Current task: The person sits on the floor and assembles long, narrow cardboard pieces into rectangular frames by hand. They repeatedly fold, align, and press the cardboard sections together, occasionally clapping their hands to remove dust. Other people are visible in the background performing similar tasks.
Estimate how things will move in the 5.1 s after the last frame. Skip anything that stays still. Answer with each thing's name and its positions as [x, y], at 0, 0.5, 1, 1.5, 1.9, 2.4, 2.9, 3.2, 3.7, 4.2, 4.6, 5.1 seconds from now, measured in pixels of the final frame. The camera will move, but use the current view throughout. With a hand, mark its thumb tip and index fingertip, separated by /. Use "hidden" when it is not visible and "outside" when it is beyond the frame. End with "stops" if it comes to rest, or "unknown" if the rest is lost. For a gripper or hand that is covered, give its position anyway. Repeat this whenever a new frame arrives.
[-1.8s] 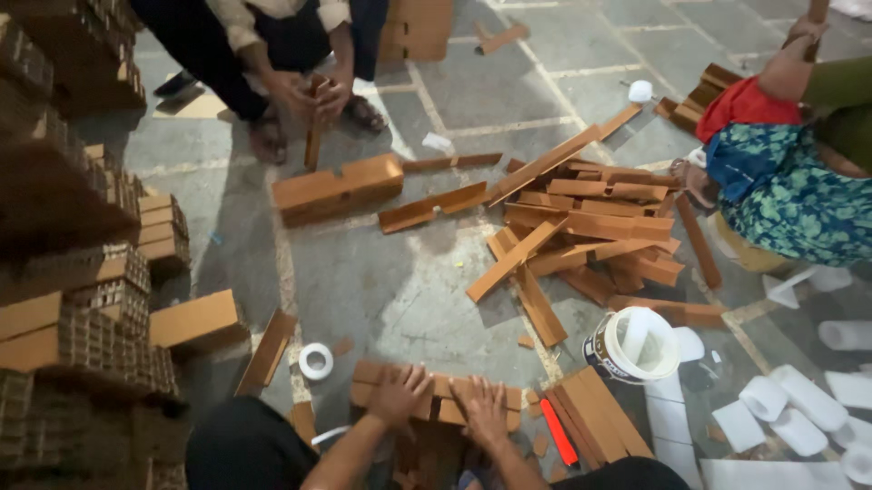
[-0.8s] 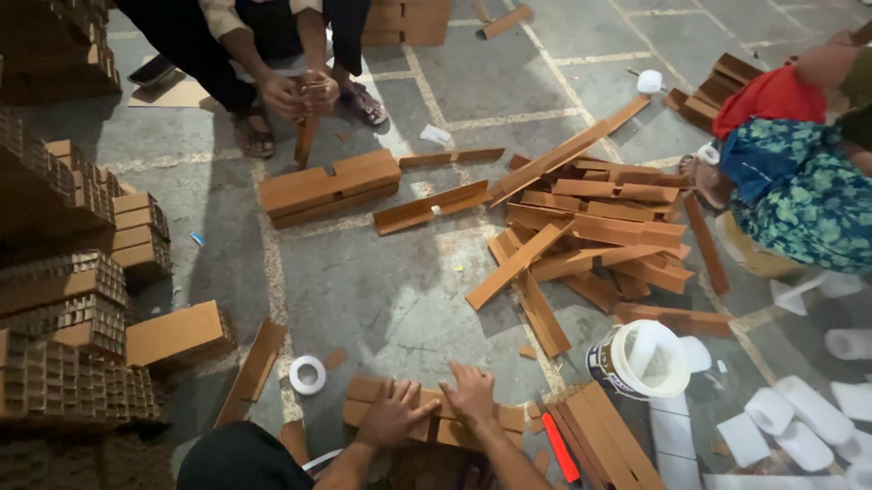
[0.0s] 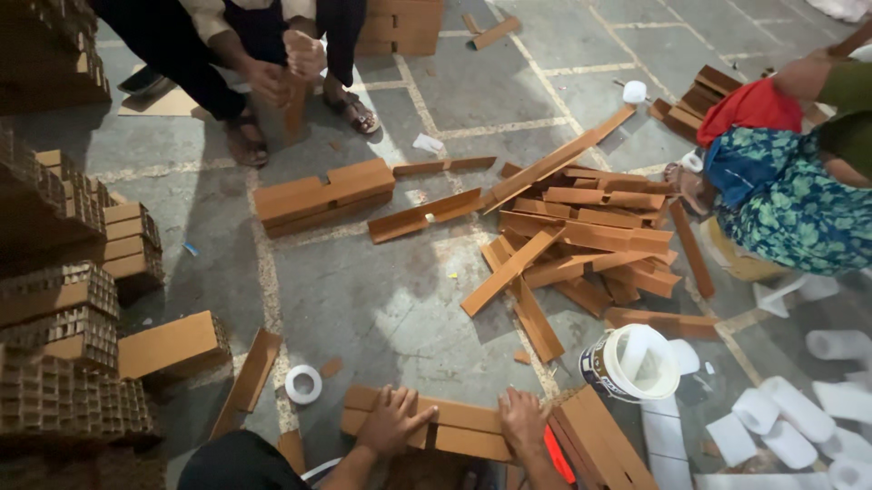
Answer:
left hand: [412, 432]/[435, 406] [415, 436]/[435, 405] [420, 437]/[440, 403] [440, 391]/[427, 381] [446, 388]/[422, 383] [387, 382]/[368, 370] [405, 386]/[383, 362] [353, 371]/[344, 379] [358, 374]/[354, 389] [353, 368]/[354, 384] [341, 373]/[345, 375] [345, 375]/[348, 384]
right hand: [497, 394]/[510, 383] [450, 461]/[460, 399] [463, 458]/[454, 401] [454, 425]/[443, 394] [461, 465]/[447, 410] [460, 462]/[446, 409] [463, 460]/[450, 406] [463, 461]/[449, 406] [467, 414]/[486, 385] [514, 403]/[516, 408] [518, 405]/[527, 399] [511, 409]/[522, 406]

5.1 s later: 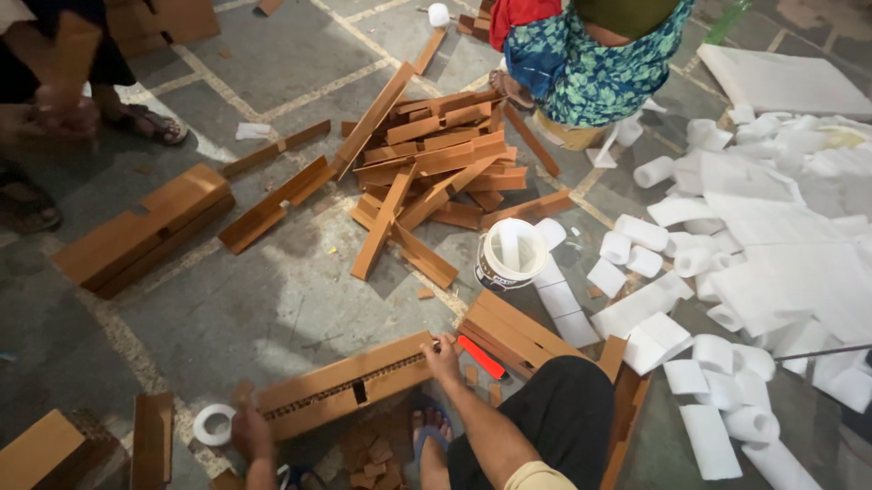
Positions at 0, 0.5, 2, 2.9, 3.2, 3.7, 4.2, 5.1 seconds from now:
long notched honeycomb cardboard block: [347, 387] [356, 388] [346, 394] [353, 394] [337, 407] stops
left hand: [241, 389]/[254, 396] [286, 386]/[258, 373] [329, 386]/[300, 382] [304, 367]/[300, 371] [267, 324]/[293, 287] [414, 372]/[397, 307] [351, 347]/[331, 289] [341, 333]/[346, 287]
right hand: [419, 339]/[429, 331] [415, 341]/[434, 328] [403, 290]/[377, 284] [371, 323]/[354, 308] [329, 395]/[326, 339] [429, 280]/[393, 243] [390, 333]/[362, 311] [386, 366]/[369, 307]

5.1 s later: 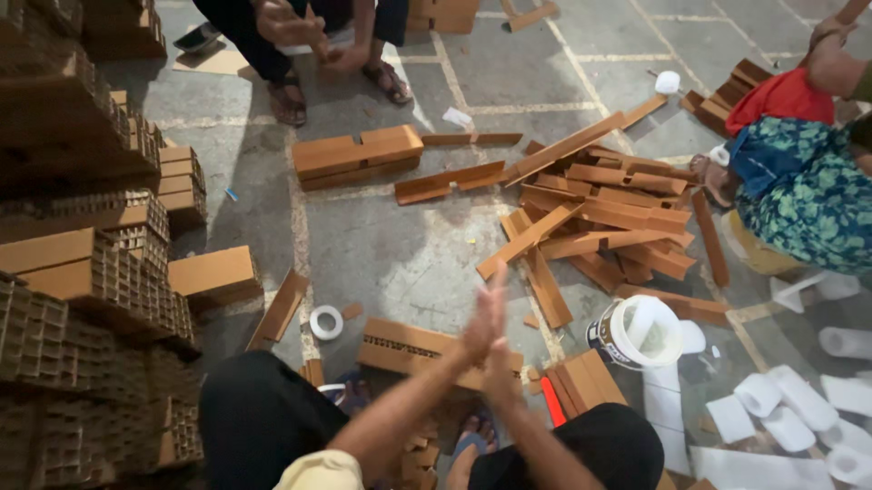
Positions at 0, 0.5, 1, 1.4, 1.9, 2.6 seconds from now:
left hand: [485, 294]/[500, 265] [497, 294]/[496, 277] [503, 291]/[505, 265] [549, 332]/[536, 282] [512, 319]/[504, 254] [566, 409]/[553, 324]
right hand: [510, 336]/[512, 289] [537, 339]/[515, 282] [532, 316]/[511, 287] [537, 321]/[531, 278] [499, 320]/[483, 300] [571, 297]/[541, 264]

